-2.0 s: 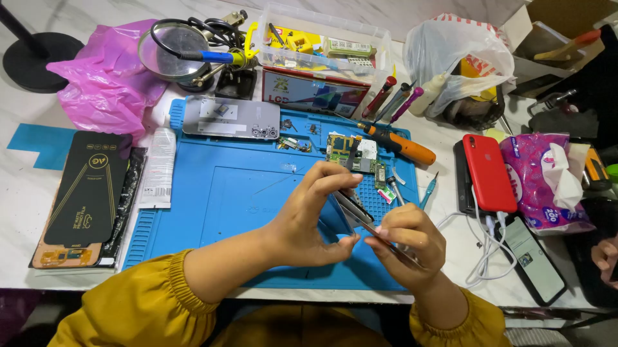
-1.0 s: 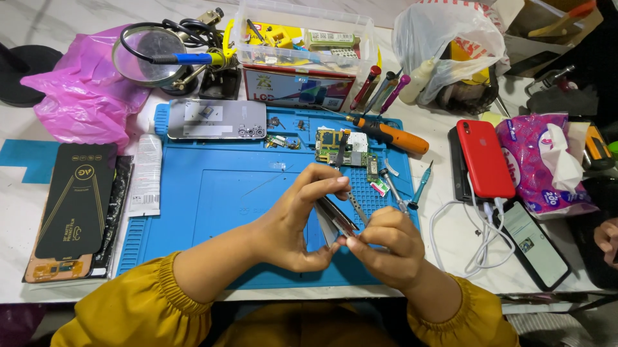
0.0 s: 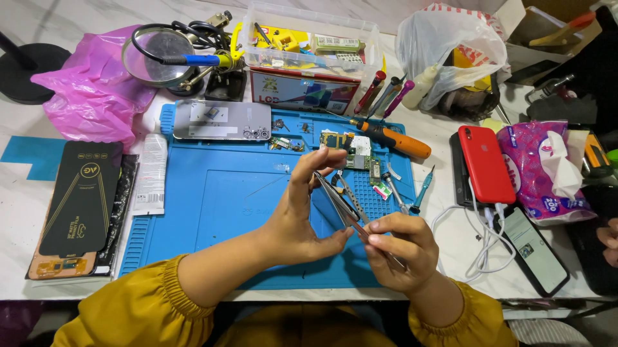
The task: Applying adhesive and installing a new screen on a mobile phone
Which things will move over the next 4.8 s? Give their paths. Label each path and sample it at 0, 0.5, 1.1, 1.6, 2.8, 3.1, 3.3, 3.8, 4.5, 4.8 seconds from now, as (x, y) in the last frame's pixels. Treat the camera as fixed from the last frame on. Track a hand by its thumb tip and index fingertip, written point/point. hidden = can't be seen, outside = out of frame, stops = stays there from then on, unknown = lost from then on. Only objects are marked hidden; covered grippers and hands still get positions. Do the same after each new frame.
phone LCD screen assembly: (333, 202) (352, 210) (346, 213) (343, 212) (352, 208) (353, 207) (352, 207) (344, 208) stops
flat metal pry tool with red label: (377, 245) (385, 241) (400, 244) (397, 243) (397, 244) (391, 240) (390, 240) (390, 236) (393, 238) (392, 240)
left hand: (349, 228)/(325, 152) (363, 248)/(355, 185) (332, 318)/(374, 324) (327, 325)/(348, 337) (357, 254)/(348, 255) (335, 221)/(337, 218) (335, 220)/(337, 218) (340, 269)/(359, 286) (328, 319)/(353, 331) (320, 318)/(349, 328)
right hand: (370, 247)/(374, 240) (372, 235)/(372, 226) (383, 238)/(391, 231) (379, 237)/(387, 229) stops

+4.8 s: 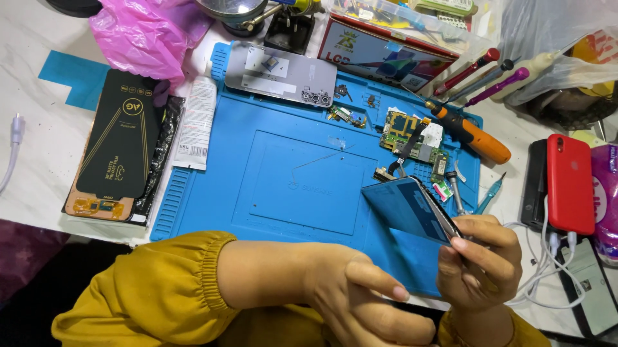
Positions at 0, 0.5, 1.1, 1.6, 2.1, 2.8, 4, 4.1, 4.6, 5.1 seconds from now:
phone LCD screen assembly: (409, 210) (418, 205) (436, 214) (426, 215) (414, 202) (413, 209) (436, 217) (440, 222) (434, 217) (446, 224)
flat metal pry tool with red label: (467, 258) (469, 256) (466, 255) (470, 250) (451, 243) hidden (454, 265) (463, 272) (455, 269) (462, 267)
left hand: (366, 324)/(392, 337) (422, 254)/(421, 245) (412, 304)/(395, 255) (406, 213)/(400, 214) (427, 228)/(454, 210) (439, 244)/(455, 213) (448, 263)/(447, 200) (448, 272)/(449, 218) (452, 260)/(438, 221) (452, 274)/(438, 228)
right hand: (447, 249)/(462, 244) (448, 245)/(462, 242) (451, 245)/(463, 240) (450, 241)/(462, 237) (426, 234)/(449, 237) (421, 242)/(425, 245) (441, 255)/(454, 258) (446, 261)/(480, 270) (445, 271)/(449, 259) (451, 259)/(464, 271)

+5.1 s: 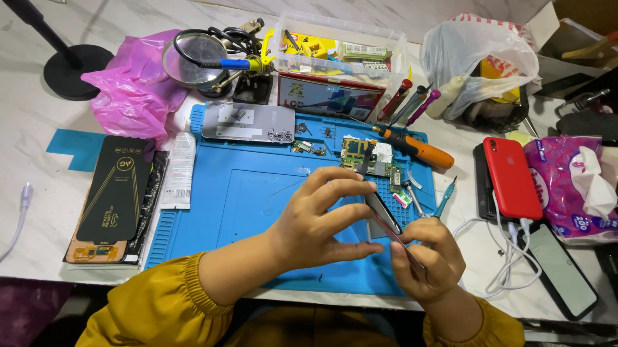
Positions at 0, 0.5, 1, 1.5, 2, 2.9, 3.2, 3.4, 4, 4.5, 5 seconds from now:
phone LCD screen assembly: (380, 214) (382, 221) (385, 222) (388, 220) (386, 214) (372, 211) (370, 211) (368, 213) (342, 212) (346, 207) (340, 202)
flat metal pry tool with red label: (406, 251) (417, 275) (426, 273) (415, 246) (409, 233) (389, 236) (387, 228) (386, 228) (373, 249) (370, 235) (373, 239)
left hand: (384, 250)/(367, 215) (380, 266)/(368, 225) (383, 262)/(382, 240) (383, 252)/(378, 227) (381, 245)/(369, 223) (380, 246)/(355, 220) (364, 242)/(362, 217) (367, 246)/(366, 216) (375, 218)/(356, 167) (372, 215)/(358, 183) (366, 210)/(352, 180)
right hand: (396, 245)/(408, 254) (414, 275)/(422, 281) (416, 265)/(431, 278) (413, 242)/(415, 253) (420, 232)/(407, 252) (388, 236)/(399, 253) (392, 229)/(402, 254) (392, 228)/(396, 251) (363, 236)/(375, 251) (367, 231)/(378, 252) (361, 233)/(378, 248)

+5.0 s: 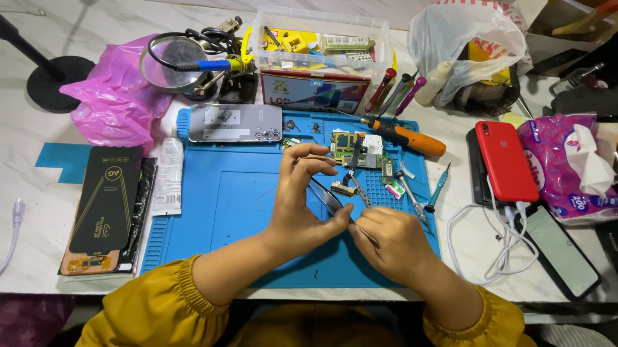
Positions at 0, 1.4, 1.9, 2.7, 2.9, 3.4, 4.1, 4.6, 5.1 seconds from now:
phone LCD screen assembly: (326, 198) (329, 203) (323, 188) (310, 166) (318, 169) (328, 192) (337, 190) (336, 188) (325, 196)
flat metal pry tool with red label: (363, 232) (363, 228) (354, 211) (392, 216) (367, 222) (355, 230) (358, 238) (352, 232) (346, 224)
left hand: (351, 204)/(334, 175) (355, 206)/(337, 177) (339, 181)/(312, 159) (300, 142)/(274, 129) (301, 144)/(280, 132) (319, 163)/(305, 141) (321, 180)/(310, 132) (314, 168)/(301, 125) (338, 185)/(305, 137)
right hand: (351, 227)/(369, 240) (358, 228)/(362, 245) (361, 215)/(365, 233) (389, 201)/(395, 179) (365, 214)/(362, 193) (379, 215)/(363, 208) (383, 222)/(355, 203) (382, 225)/(353, 206) (354, 253)/(337, 212)

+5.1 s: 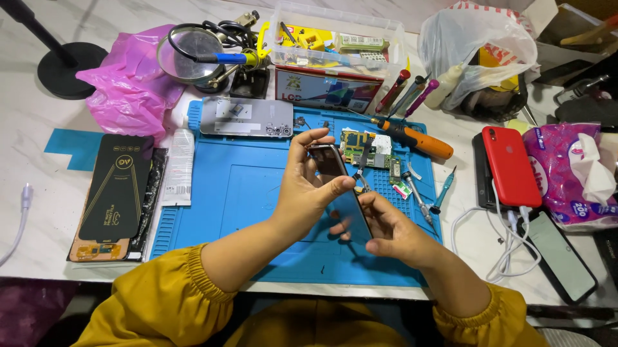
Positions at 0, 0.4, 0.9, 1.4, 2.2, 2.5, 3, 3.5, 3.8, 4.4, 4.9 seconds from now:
phone LCD screen assembly: (340, 193) (390, 178) (383, 189) (383, 154) (399, 184) (378, 186) (369, 175) (368, 174) (362, 159) (362, 154) (363, 150)
left hand: (354, 182)/(322, 134) (305, 134)/(313, 142) (316, 147)/(337, 144) (336, 152)/(335, 146) (363, 205)/(366, 189) (355, 196)/(357, 190) (354, 187)/(352, 179) (353, 184)/(353, 176) (346, 170)/(346, 164) (351, 177)/(350, 151) (356, 188)/(352, 137)
right hand: (367, 250)/(349, 210) (449, 204)/(374, 203) (458, 198)/(381, 210) (456, 170)/(416, 159) (434, 177)/(440, 174) (401, 185)/(413, 168) (395, 188)/(401, 166) (396, 188)/(398, 165) (402, 184)/(398, 167) (407, 189)/(401, 167) (399, 198)/(400, 165)

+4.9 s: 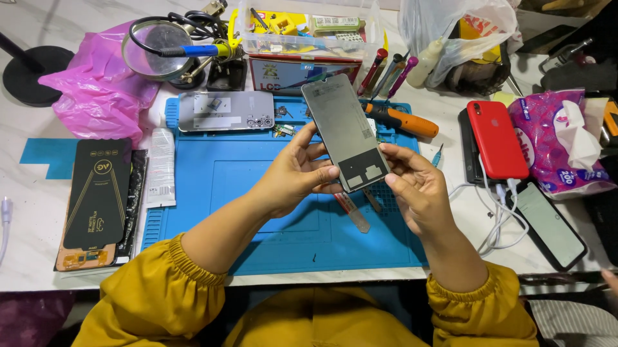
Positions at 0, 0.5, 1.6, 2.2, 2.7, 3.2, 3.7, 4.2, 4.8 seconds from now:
left hand: (339, 171)/(332, 120) (343, 179)/(331, 115) (344, 181)/(330, 115) (350, 191)/(347, 122) (348, 187)/(340, 118) (350, 191)/(343, 125) (351, 191)/(343, 122) (347, 190)/(340, 119) (345, 189)/(343, 119)
right hand: (385, 179)/(383, 145) (380, 170)/(383, 147) (380, 169)/(378, 147) (379, 171)/(374, 160) (355, 195)/(374, 142) (351, 201)/(375, 150) (355, 197)/(378, 149) stops

